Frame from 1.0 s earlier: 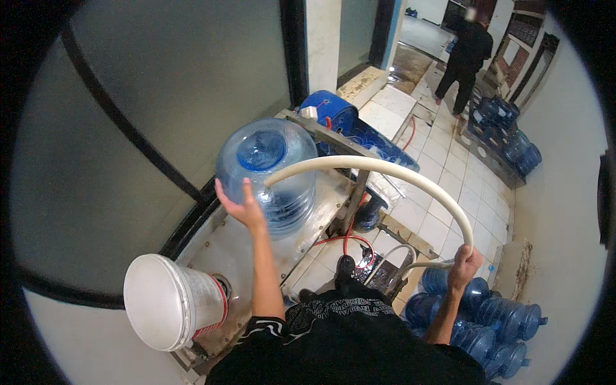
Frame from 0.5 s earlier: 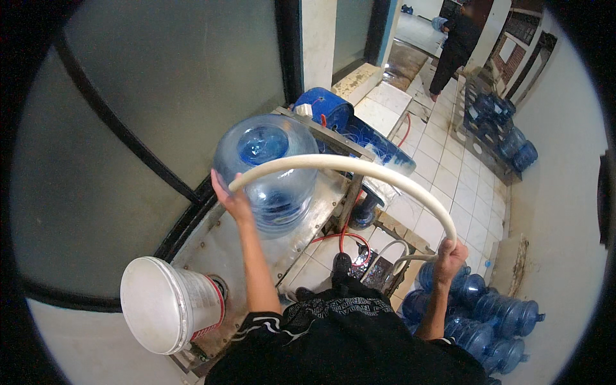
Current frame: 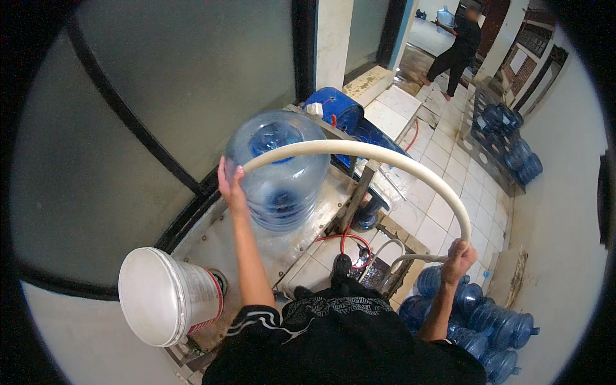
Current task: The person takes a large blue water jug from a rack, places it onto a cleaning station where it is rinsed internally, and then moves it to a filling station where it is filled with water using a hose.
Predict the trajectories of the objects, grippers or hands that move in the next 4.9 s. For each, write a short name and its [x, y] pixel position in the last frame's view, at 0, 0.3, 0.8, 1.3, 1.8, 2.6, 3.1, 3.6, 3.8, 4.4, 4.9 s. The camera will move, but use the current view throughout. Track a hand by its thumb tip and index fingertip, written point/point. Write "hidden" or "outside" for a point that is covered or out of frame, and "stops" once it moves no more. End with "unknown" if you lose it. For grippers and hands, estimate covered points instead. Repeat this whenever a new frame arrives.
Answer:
large translucent blue water jug: [276, 168] [277, 173] [277, 171] [277, 170] [273, 169] [262, 177] [241, 200] [265, 178] [281, 163] [469, 233] [505, 243]
cream-white water hose: [416, 168] [420, 174] [444, 150] [433, 154] [414, 171] [407, 156] [354, 200] [377, 182] stops
left hand: [237, 171]/[216, 169] [259, 185]/[230, 183] [267, 181]/[232, 181] [267, 179]/[233, 177] [265, 176]/[229, 172] [222, 195]/[232, 188] [246, 245]/[252, 246] [211, 197]/[215, 186] [214, 178]/[223, 167] [499, 250]/[505, 197] [516, 234]/[514, 213]
right hand: [462, 243]/[453, 252] [466, 243]/[458, 254] [491, 244]/[478, 258] [480, 239]/[468, 251] [463, 232]/[455, 244] [424, 204]/[418, 215] [321, 191]/[327, 197] [306, 161]/[303, 151] [327, 157]/[327, 145] [485, 247]/[480, 234] [505, 272]/[501, 264]

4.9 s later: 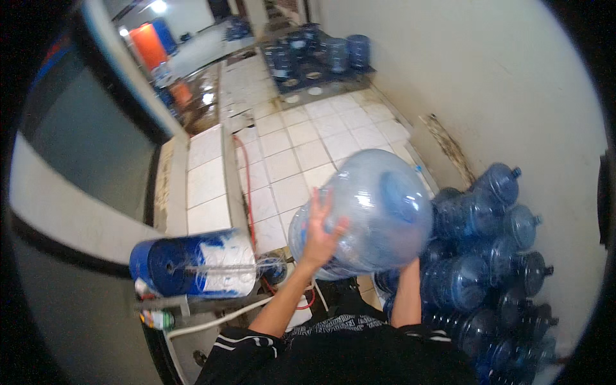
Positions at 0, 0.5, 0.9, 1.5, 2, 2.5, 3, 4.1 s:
large translucent blue water jug: [364, 214] [338, 151] [318, 133] [310, 74] [300, 55] [299, 14] [330, 22] [342, 40]
left hand: [350, 222]/[327, 189] [291, 153]/[302, 155] [293, 136]/[297, 145] [299, 76]/[285, 80] [290, 55]/[284, 63] [291, 13]/[284, 16] [324, 20]/[317, 25] [338, 38]/[328, 43]
right hand: [407, 216]/[395, 209] [384, 141]/[377, 144] [335, 112]/[344, 118] [320, 68]/[333, 71] [316, 36]/[321, 37] [340, 49]/[347, 55] [357, 63]/[364, 69] [369, 76]/[374, 80]

